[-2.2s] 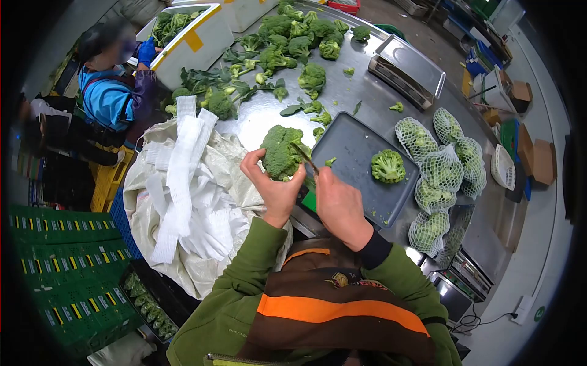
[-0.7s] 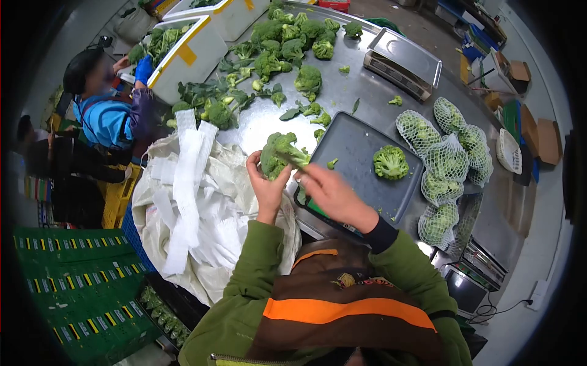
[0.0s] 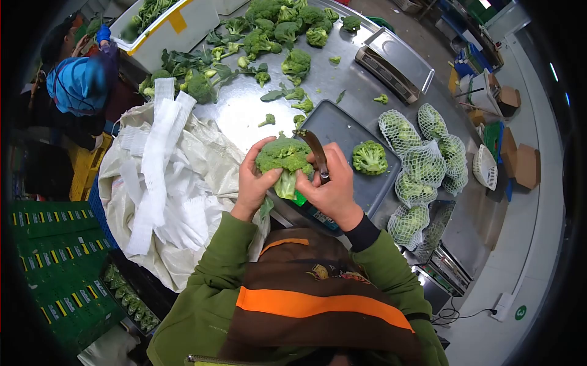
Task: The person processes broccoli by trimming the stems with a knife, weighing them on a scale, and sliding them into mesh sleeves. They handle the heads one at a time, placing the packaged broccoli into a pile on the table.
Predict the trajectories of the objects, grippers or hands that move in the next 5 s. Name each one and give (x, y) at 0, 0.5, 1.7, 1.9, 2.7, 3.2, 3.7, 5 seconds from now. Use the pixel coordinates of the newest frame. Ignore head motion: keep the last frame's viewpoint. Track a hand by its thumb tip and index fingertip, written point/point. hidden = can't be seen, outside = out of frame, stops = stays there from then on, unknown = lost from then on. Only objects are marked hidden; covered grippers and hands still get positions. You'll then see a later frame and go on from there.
large broccoli head: (284, 161) (296, 160) (319, 176) (316, 173) (318, 169) (327, 156) (340, 160) (340, 174)
knife with white handle: (318, 157) (331, 151) (350, 167) (347, 168) (346, 171) (348, 190) (342, 202) (385, 186)
left hand: (280, 171)/(274, 139) (291, 173)/(280, 140) (310, 168)/(310, 154) (284, 129)/(287, 121) (304, 176)/(308, 151) (306, 182)/(303, 138) (305, 177)/(304, 141) (339, 218)/(325, 145)
right hand: (299, 175)/(309, 158) (306, 168)/(317, 149) (329, 178)/(335, 159) (326, 179)/(332, 159) (323, 176)/(330, 159) (354, 148)/(347, 145) (360, 157)/(339, 154) (361, 182)/(373, 171)

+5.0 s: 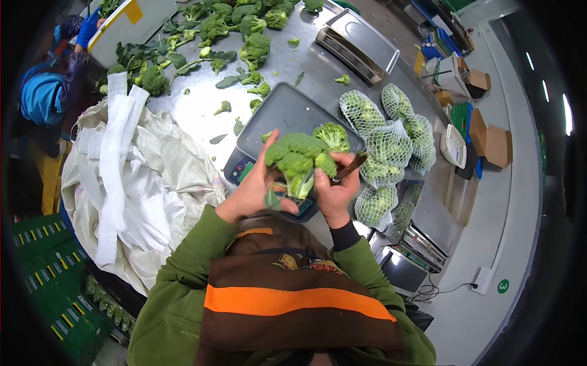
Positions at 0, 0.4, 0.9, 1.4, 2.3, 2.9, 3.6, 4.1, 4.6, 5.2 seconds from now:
large broccoli head: (298, 159) (278, 155) (281, 162) (298, 170) (296, 146) (295, 144) (285, 149) stops
small broccoli head: (332, 138) (332, 138) (332, 138) (332, 138) (332, 138) (320, 142) stops
knife with white handle: (347, 170) (358, 209) (330, 219) (336, 224) stops
white foam mesh sleeve: hidden hidden hidden hidden hidden hidden (118, 186) (248, 152) (325, 159) (308, 178)
left hand: (299, 208)/(279, 130) (287, 181)/(255, 125) (291, 184)/(260, 144) (304, 196)/(274, 149) (285, 160)/(291, 126) (293, 158)/(287, 132) (130, 189)/(110, 184) (251, 141)/(256, 132) (317, 185)/(322, 165) (295, 193)/(293, 180)
right hand: (320, 167)/(333, 155) (350, 204)/(351, 199) (336, 222)/(343, 215) (303, 202)/(320, 182) (339, 168)/(359, 152) (314, 154)/(338, 140) (349, 171)/(353, 161) (277, 219)/(276, 203) (315, 187)/(311, 183) (304, 285)/(297, 276)

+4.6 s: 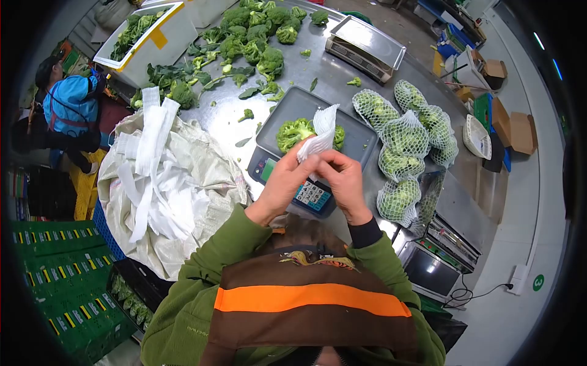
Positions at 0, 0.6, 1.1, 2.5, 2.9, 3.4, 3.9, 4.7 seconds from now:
large broccoli head: (293, 135) (293, 135) (293, 135) (295, 142) (298, 165) (334, 113) (400, 97) (388, 92)
small broccoli head: (337, 137) (337, 137) (337, 137) (326, 146) (326, 172) (359, 135) (411, 94) (406, 97)
white foam mesh sleeve: (320, 135) (307, 156) (330, 141) (309, 140) (311, 168) (343, 131) (404, 97) (397, 94)
broccoli head: (270, 63) (270, 63) (270, 63) (270, 63) (270, 63) (270, 63) (270, 63) (275, 75)
left hand: (310, 153)/(320, 141) (300, 172)/(298, 159) (337, 187)/(333, 176) (285, 114)/(284, 121) (291, 141)/(293, 138) (335, 119)/(330, 109) (400, 102)/(392, 95) (269, 71)/(279, 56)
right hand: (316, 162)/(313, 160) (299, 247)/(292, 237) (340, 176)/(343, 164) (333, 119)/(333, 126) (337, 145)/(331, 148) (386, 117)/(373, 117) (418, 92)/(425, 87) (368, 105)/(371, 95)

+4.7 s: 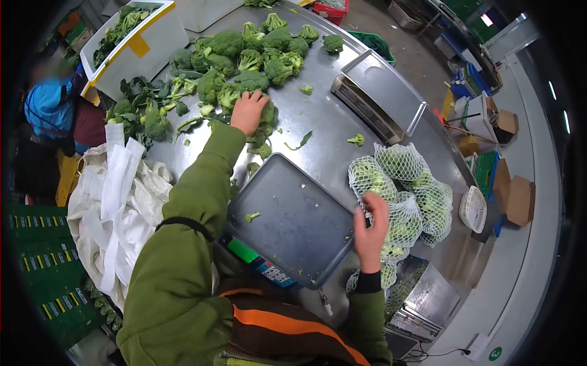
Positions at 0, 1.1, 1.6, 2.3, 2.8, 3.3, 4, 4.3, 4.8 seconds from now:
broccoli head: (262, 117) (270, 201) (283, 232) (285, 243) (296, 246) (305, 251) (291, 252) (314, 244) (322, 238)
left hand: (254, 116)/(269, 98) (241, 209)/(257, 205) (259, 246)/(259, 222) (262, 251)/(265, 234) (274, 253)/(272, 233) (279, 262)/(278, 260) (198, 186)/(203, 182) (172, 161)/(160, 162) (191, 129)/(169, 124)
right hand: (362, 209)/(370, 197) (301, 248)/(306, 234) (298, 254)/(317, 224) (307, 252)/(313, 244) (298, 266)/(316, 216) (304, 274)/(318, 236) (305, 272)/(308, 236) (322, 259)/(326, 236) (337, 250)/(339, 241)

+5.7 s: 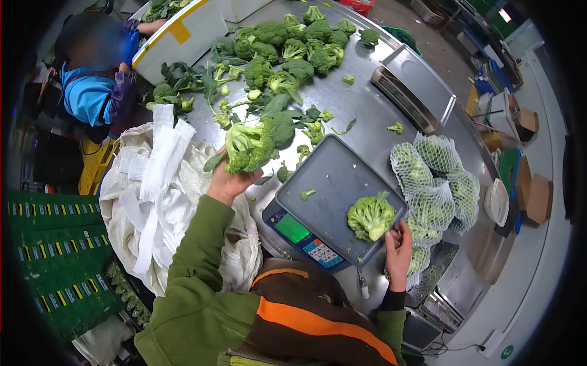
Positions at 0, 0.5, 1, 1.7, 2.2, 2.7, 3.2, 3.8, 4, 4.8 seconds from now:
knife with white handle: (362, 283) (362, 283) (362, 283) (362, 283) (362, 283) (362, 292) (258, 232) (271, 194) (247, 214) (292, 203)
leafy broccoli head: (249, 147) (270, 184) (273, 207) (317, 244) (299, 249) (274, 226) (209, 183) (167, 173) (199, 195) (236, 213)
left hand: (230, 141)/(253, 138) (255, 188)/(284, 183) (247, 211)/(271, 202) (292, 256)/(306, 227) (276, 246)/(300, 232) (245, 228)/(270, 207) (211, 199)/(188, 169) (138, 181)/(155, 156) (167, 198)/(192, 172) (216, 215)/(231, 197)
right hand: (389, 233)/(400, 221) (384, 246)/(391, 235) (385, 268)/(388, 265) (340, 284)/(348, 279) (370, 279)/(376, 272) (370, 288)/(373, 283) (271, 251)/(275, 244) (270, 196)/(276, 190) (272, 222)/(269, 214) (290, 214)/(289, 200)

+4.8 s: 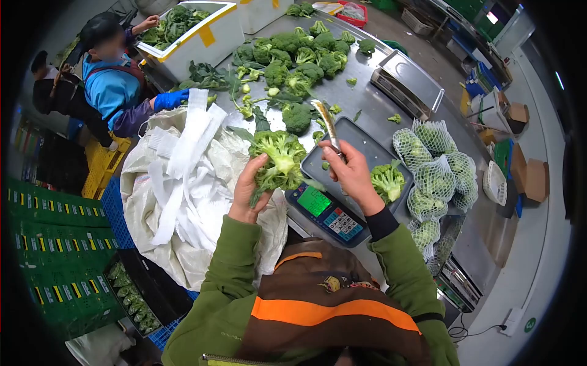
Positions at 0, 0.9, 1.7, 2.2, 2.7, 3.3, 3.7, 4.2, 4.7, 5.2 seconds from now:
knife with white handle: (331, 134) (362, 163) (387, 262) (387, 262) (387, 262) (387, 262) (387, 262) (387, 262) (387, 262) hidden
broccoli head: (385, 182) (385, 182) (385, 182) (376, 170) (380, 171) (377, 172) (381, 174) (381, 174) (381, 174) hidden
leafy broccoli head: (277, 160) (340, 169) (342, 176) (348, 181) (343, 180) (355, 181) stops
white foam mesh sleeve: hidden hidden hidden hidden hidden (189, 151) (320, 164) (353, 159) (343, 178) (415, 167)
left hand: (264, 155)/(274, 144) (340, 181)/(331, 149) (345, 191)/(340, 170) (346, 200)/(342, 178) (344, 201)/(340, 180) (197, 167)/(177, 158) (314, 191)/(317, 180) (346, 197)/(333, 178) (329, 178)/(324, 165) (361, 167)/(367, 170)
right hand: (326, 152)/(323, 146) (357, 167)/(358, 152) (394, 207)/(411, 188) (375, 185)/(390, 171) (381, 185)/(394, 173) (388, 192)/(399, 172) (334, 191)/(331, 178) (352, 194)/(340, 191) (306, 252)/(303, 242) (414, 188)/(424, 173)

